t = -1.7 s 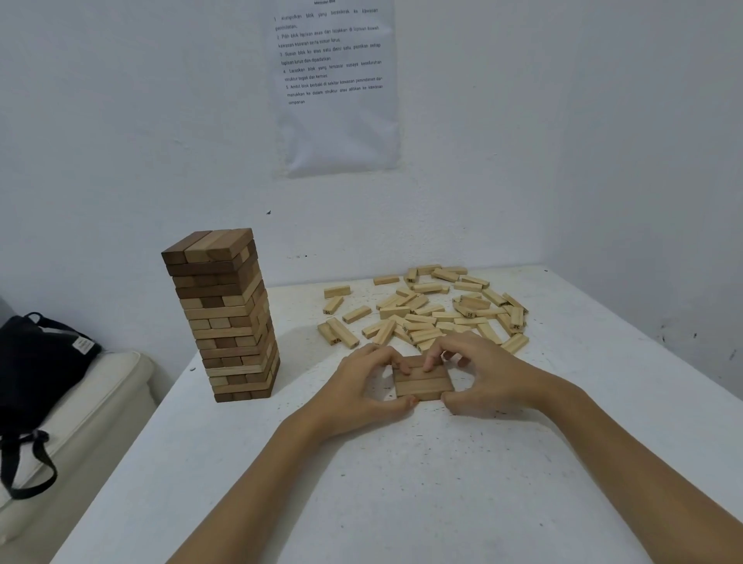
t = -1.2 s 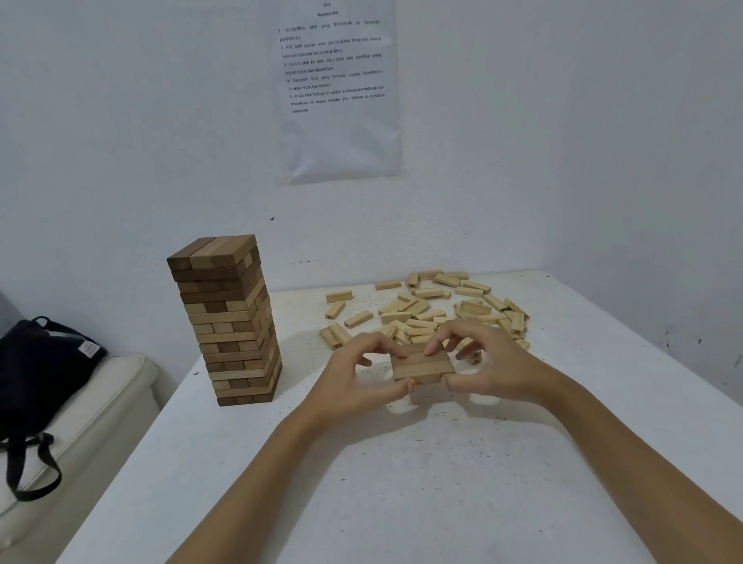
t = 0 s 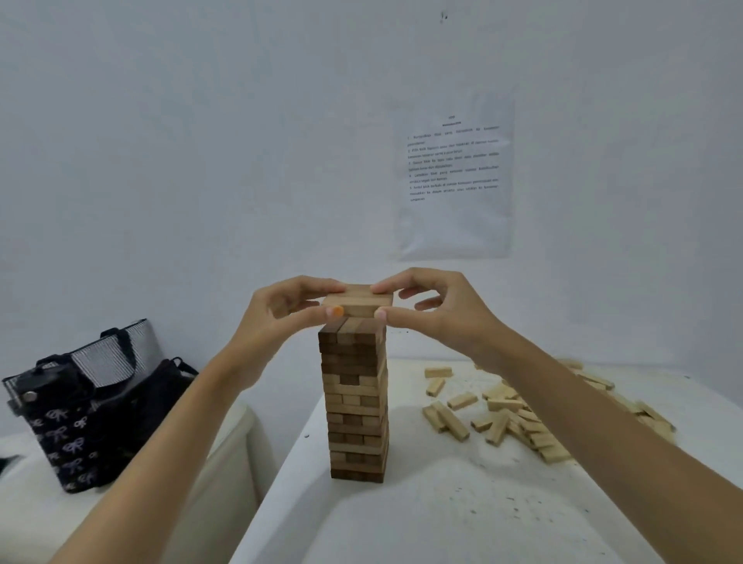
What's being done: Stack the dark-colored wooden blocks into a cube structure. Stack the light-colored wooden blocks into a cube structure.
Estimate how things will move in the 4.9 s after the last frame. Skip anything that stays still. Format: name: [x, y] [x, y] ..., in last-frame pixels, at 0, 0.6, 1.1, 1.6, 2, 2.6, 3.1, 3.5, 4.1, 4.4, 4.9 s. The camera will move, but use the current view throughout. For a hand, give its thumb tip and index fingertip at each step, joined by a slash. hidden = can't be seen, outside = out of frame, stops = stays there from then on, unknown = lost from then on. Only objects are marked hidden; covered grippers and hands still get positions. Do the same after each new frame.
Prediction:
layer of three dark wooden blocks: [359, 300] [354, 317] stops
left hand: [338, 311]/[346, 294] [334, 328]/[340, 294] [298, 284]/[319, 285] [302, 288]/[340, 301] [310, 284]/[343, 297] [312, 285]/[338, 300] [278, 275]/[296, 272] [465, 310]/[465, 289] [484, 386]/[444, 365] [479, 374]/[439, 347] [505, 374]/[488, 358]
right hand: [376, 314]/[374, 295] [363, 327]/[365, 300] [384, 297]/[393, 281] [374, 290]/[395, 294] [372, 284]/[391, 288] [373, 285]/[392, 291] [442, 283]/[438, 283] [515, 326]/[485, 320] [557, 404]/[537, 388] [538, 381]/[525, 365] [537, 360]/[514, 357]

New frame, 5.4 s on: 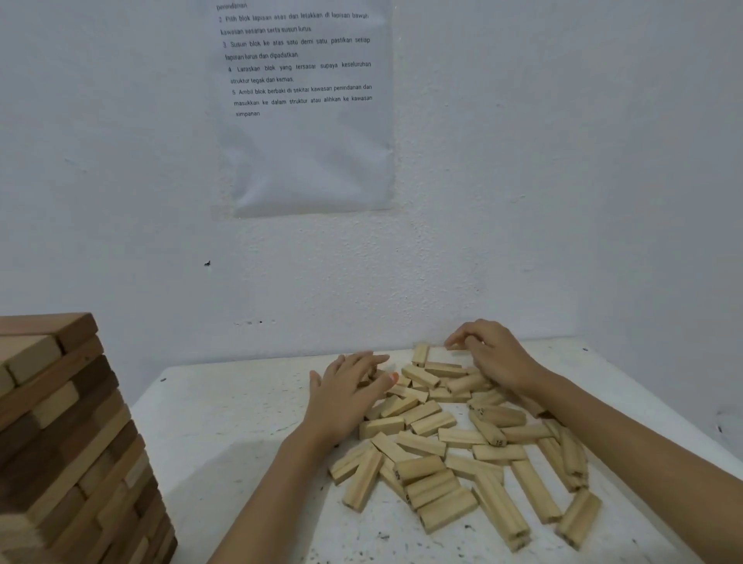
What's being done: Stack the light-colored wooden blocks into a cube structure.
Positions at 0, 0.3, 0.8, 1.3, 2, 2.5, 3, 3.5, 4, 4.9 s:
pile of light wooden blocks: [455, 436] [456, 435] [456, 440] [480, 461] [555, 557] outside outside outside stops
left hand: [391, 369]/[391, 354] [399, 376]/[397, 355] [406, 383]/[407, 366] [435, 404]/[434, 383] [502, 470]/[491, 434] outside/[562, 505] outside/[620, 559] outside outside outside
right hand: [470, 336]/[446, 346] [464, 349]/[438, 354] [440, 348]/[423, 359] [483, 376]/[463, 381] [547, 440]/[519, 428] [642, 538]/[603, 510] outside/[692, 562] outside outside outside

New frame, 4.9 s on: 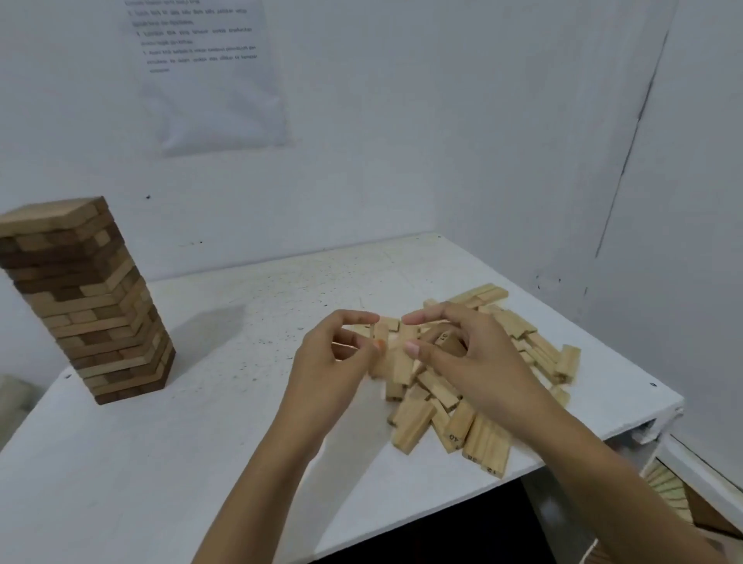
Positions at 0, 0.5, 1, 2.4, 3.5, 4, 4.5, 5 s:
row of three light wooden blocks: [392, 351] [294, 434] [303, 431] [285, 365] [269, 345] stops
left hand: [378, 342]/[385, 319] [273, 428]/[278, 406] [272, 456]/[280, 435] [277, 377]/[280, 373] [258, 351]/[265, 354] [258, 351]/[264, 352] [258, 334]/[265, 341] [383, 358]/[391, 367]
right hand: [401, 339]/[400, 321] [286, 403]/[289, 392] [317, 408]/[306, 389] [277, 378]/[277, 381] [263, 353]/[262, 351] [263, 352]/[262, 354] [278, 300]/[270, 305] [386, 293]/[372, 294]

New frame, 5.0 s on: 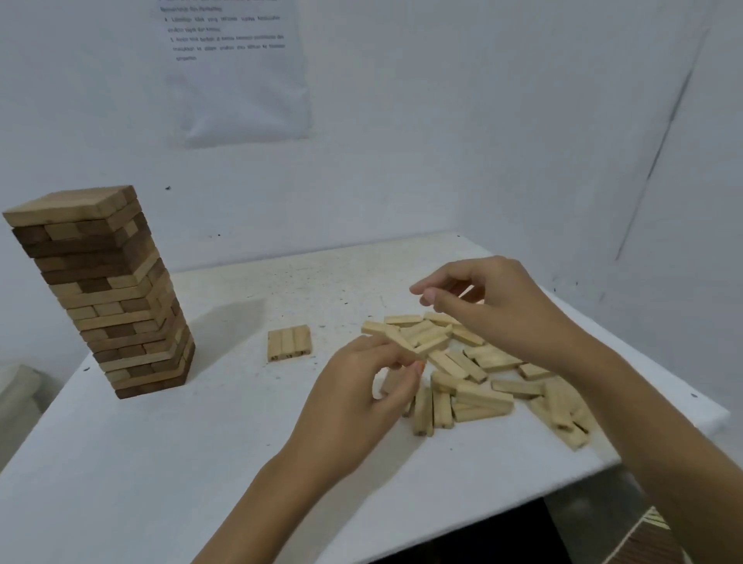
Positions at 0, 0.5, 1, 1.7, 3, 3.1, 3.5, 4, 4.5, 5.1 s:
row of three light wooden blocks: hidden [472, 396] [489, 349] [469, 372] [325, 390] stops
left hand: [421, 361]/[429, 370] [446, 382]/[462, 372] [480, 356]/[490, 335] [450, 371]/[445, 351] [294, 382]/[293, 380] [296, 381]/[296, 379] [301, 383]/[296, 379] [288, 387]/[289, 375] [310, 409]/[300, 373] [313, 405]/[301, 371]
right hand: [424, 293]/[410, 293] [484, 404]/[472, 387] [575, 361]/[560, 343] [473, 408]/[462, 338] [331, 357]/[328, 353] [332, 362]/[332, 353] [326, 381]/[314, 340] [327, 403]/[291, 343] [327, 400]/[313, 346] [323, 402]/[314, 348]

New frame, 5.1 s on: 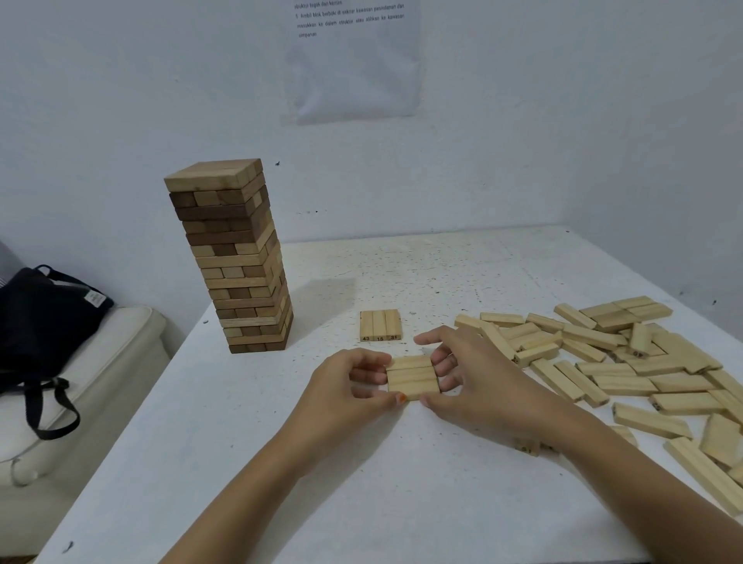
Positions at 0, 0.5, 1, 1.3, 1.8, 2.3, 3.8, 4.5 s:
row of three light wooden blocks: [412, 377] [411, 377] [412, 379] [402, 348] [379, 305] [377, 318] stops
left hand: [404, 392]/[394, 356] [407, 383]/[389, 347] [407, 401]/[397, 363] [390, 371]/[370, 332] [372, 325]/[358, 292] [370, 335]/[360, 304] [359, 332]/[351, 299] [474, 347]/[475, 328]
right hand: [414, 391]/[408, 334] [416, 373]/[415, 337] [429, 397]/[424, 372] [413, 373]/[417, 329] [378, 322]/[392, 286] [381, 335]/[391, 303] [393, 328]/[403, 293] [508, 330]/[498, 326]

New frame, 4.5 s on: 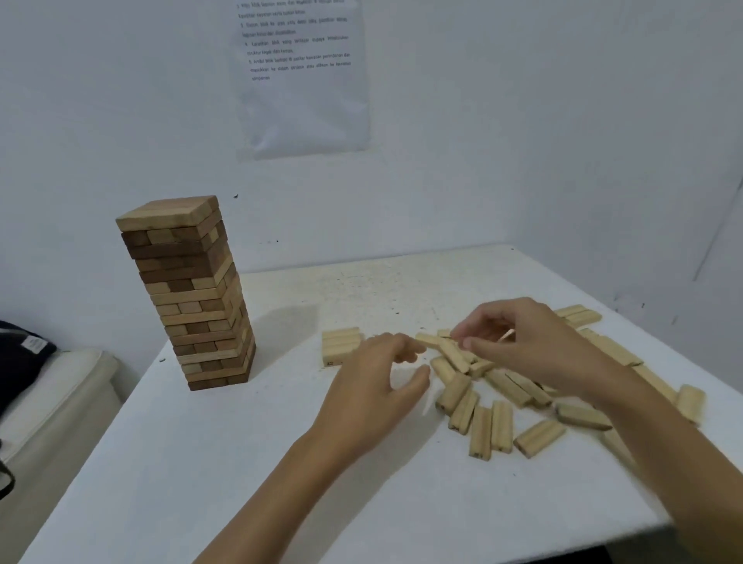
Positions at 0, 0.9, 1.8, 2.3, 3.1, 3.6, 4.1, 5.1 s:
row of three light wooden blocks: hidden [474, 362] [484, 361] [402, 398] [365, 412] [369, 410] [369, 408] [364, 397]
left hand: [430, 363]/[430, 345] [481, 350]/[489, 333] [496, 370]/[507, 341] [378, 384]/[387, 373] [360, 432]/[357, 379] [373, 446]/[368, 379] [367, 436]/[363, 381] [363, 421]/[352, 367]
right hand: [460, 345]/[451, 342] [566, 373]/[552, 325] [529, 363]/[530, 354] [397, 373]/[395, 359] [384, 379]/[368, 361] [377, 394]/[376, 364] [374, 435]/[354, 367] [371, 422]/[364, 367]

